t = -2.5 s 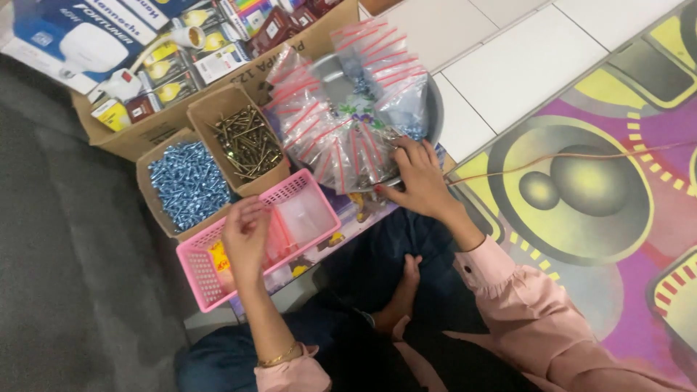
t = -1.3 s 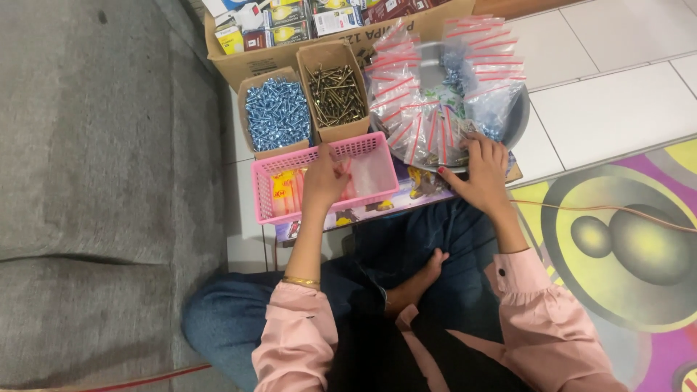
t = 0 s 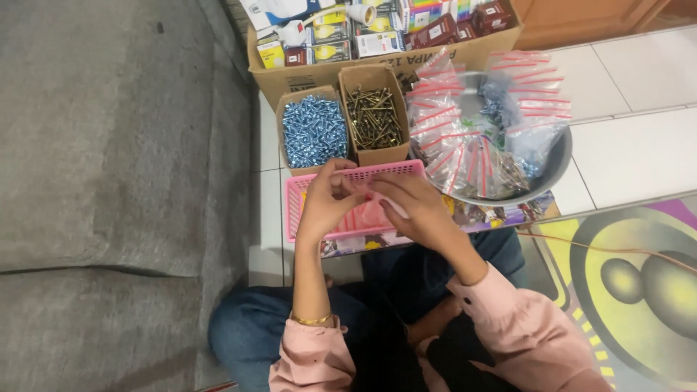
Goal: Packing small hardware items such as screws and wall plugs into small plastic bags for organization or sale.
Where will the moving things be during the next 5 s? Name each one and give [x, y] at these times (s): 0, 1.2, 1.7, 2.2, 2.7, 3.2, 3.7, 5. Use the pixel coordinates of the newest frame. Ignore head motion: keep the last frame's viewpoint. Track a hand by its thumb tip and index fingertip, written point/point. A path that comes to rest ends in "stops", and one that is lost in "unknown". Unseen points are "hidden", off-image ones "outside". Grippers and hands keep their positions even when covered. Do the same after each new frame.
small clear zip bag with red seal: [368, 198] [342, 142] [351, 170] [347, 181] [304, 168] [297, 173] [297, 173] [295, 180]
left hand: [370, 199]/[357, 169] [309, 153]/[317, 146] [290, 160]/[297, 143] [366, 192]/[355, 163] [325, 165]/[299, 145] [315, 178]/[283, 150] [315, 177]/[288, 147] [313, 175]/[291, 152]
right hand: [382, 201]/[371, 187] [374, 144]/[368, 133] [366, 157]/[369, 169] [359, 179]/[360, 183] [378, 122]/[374, 124] [310, 160]/[308, 142] [306, 132]/[299, 134] [309, 144]/[309, 140]

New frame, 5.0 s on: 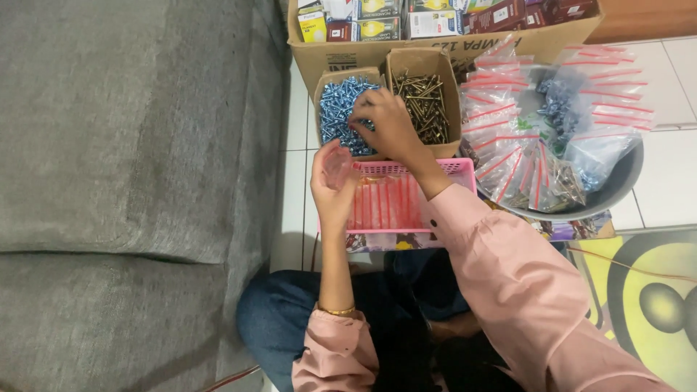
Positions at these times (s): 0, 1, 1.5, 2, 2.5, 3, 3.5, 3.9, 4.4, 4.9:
small blue screw: hidden [358, 133] [338, 146] hidden hidden hidden hidden hidden hidden hidden
small blue screw: hidden hidden hidden hidden hidden hidden [354, 133] [339, 169] hidden hidden
right hand: [352, 130]/[353, 126] [361, 134]/[357, 129] [339, 143]/[336, 141] [360, 141]/[357, 136] [348, 127]/[346, 124] [342, 120]/[333, 113] [357, 134]/[354, 132] [345, 167]/[334, 166] [365, 149]/[357, 145] [364, 149]/[358, 149]

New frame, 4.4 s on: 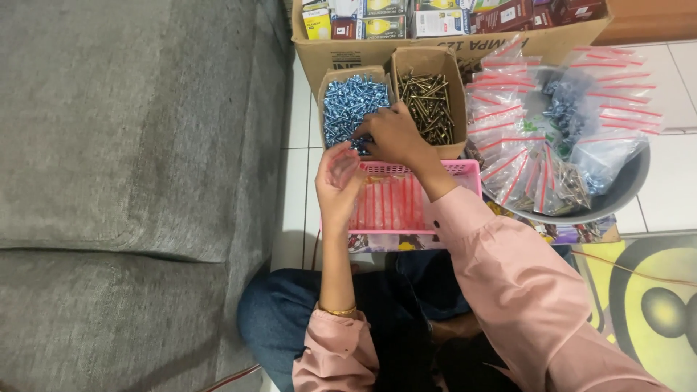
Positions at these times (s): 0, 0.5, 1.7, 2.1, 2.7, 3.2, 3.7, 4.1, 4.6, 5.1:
small blue screw: hidden hidden hidden hidden [356, 129] [342, 153] hidden hidden hidden hidden
small blue screw: hidden hidden hidden hidden hidden hidden hidden hidden [363, 141] [342, 151]
right hand: [370, 147]/[362, 142] [368, 146]/[362, 146] [359, 121]/[353, 113] [366, 144]/[362, 137] [359, 131]/[358, 128] [346, 157]/[340, 148] [355, 125]/[340, 116] [360, 148]/[360, 145] [362, 147]/[362, 146] [340, 146]/[338, 148]

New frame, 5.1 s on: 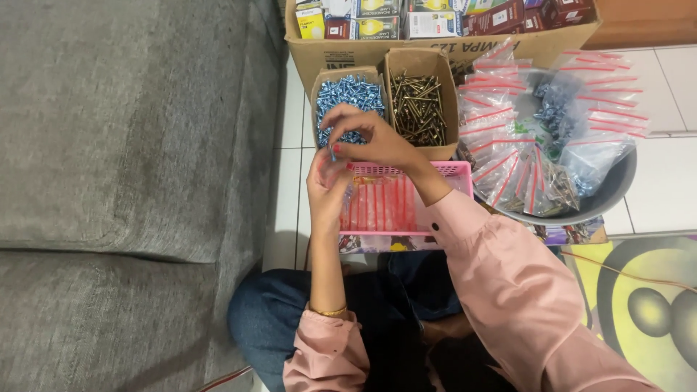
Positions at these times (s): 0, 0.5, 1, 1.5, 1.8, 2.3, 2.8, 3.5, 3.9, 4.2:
small clear zip bag with red seal: [334, 179] [334, 179] [330, 187] [348, 205] [354, 188] [348, 179] stops
left hand: [356, 171]/[337, 145] [354, 173]/[339, 148] [311, 176]/[308, 146] [339, 196]/[350, 163] [383, 190]/[372, 160] [370, 176]/[357, 152] [372, 175]/[362, 152] [375, 176]/[365, 152] [372, 175]/[356, 153] [372, 176]/[358, 148]
right hand: [330, 148]/[328, 150] [353, 148]/[348, 138] [352, 148]/[347, 137] [355, 148]/[346, 136] [354, 148]/[350, 145] [346, 124]/[345, 120] [354, 133]/[353, 120] [352, 131]/[346, 119] [341, 168]/[322, 154] [346, 127]/[344, 122]

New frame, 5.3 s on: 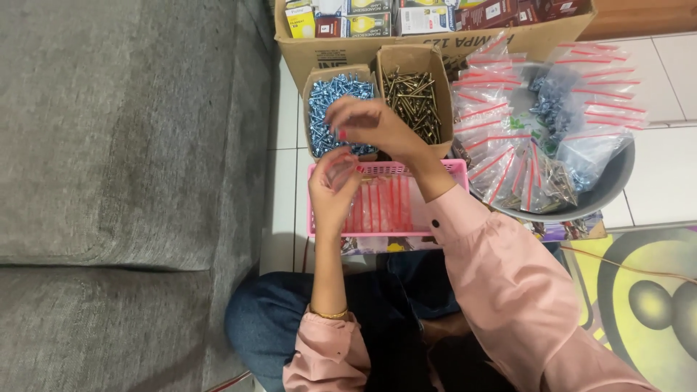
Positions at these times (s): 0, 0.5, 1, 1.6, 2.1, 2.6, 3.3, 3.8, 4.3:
right hand: [335, 133]/[328, 131] [355, 135]/[352, 126] [351, 142]/[352, 136] [335, 168]/[338, 166] [356, 144]/[354, 139] [352, 141]/[351, 132] [344, 134]/[329, 134] [358, 144]/[355, 143] [356, 148]/[355, 144]

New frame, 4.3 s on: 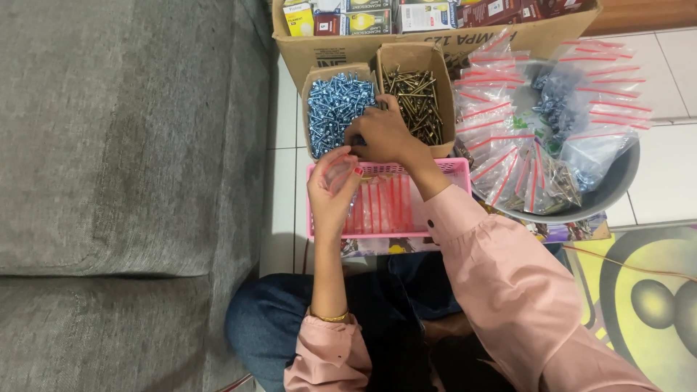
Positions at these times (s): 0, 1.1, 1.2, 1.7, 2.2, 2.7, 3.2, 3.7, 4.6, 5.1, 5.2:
right hand: [355, 149]/[354, 145] [345, 128]/[340, 122] [350, 146]/[349, 142] [349, 148]/[351, 145] [328, 150]/[322, 148] [328, 167]/[325, 168] [348, 117]/[335, 112] [345, 150]/[340, 142] [344, 153]/[345, 150] [340, 136]/[339, 139] [333, 121]/[329, 125]

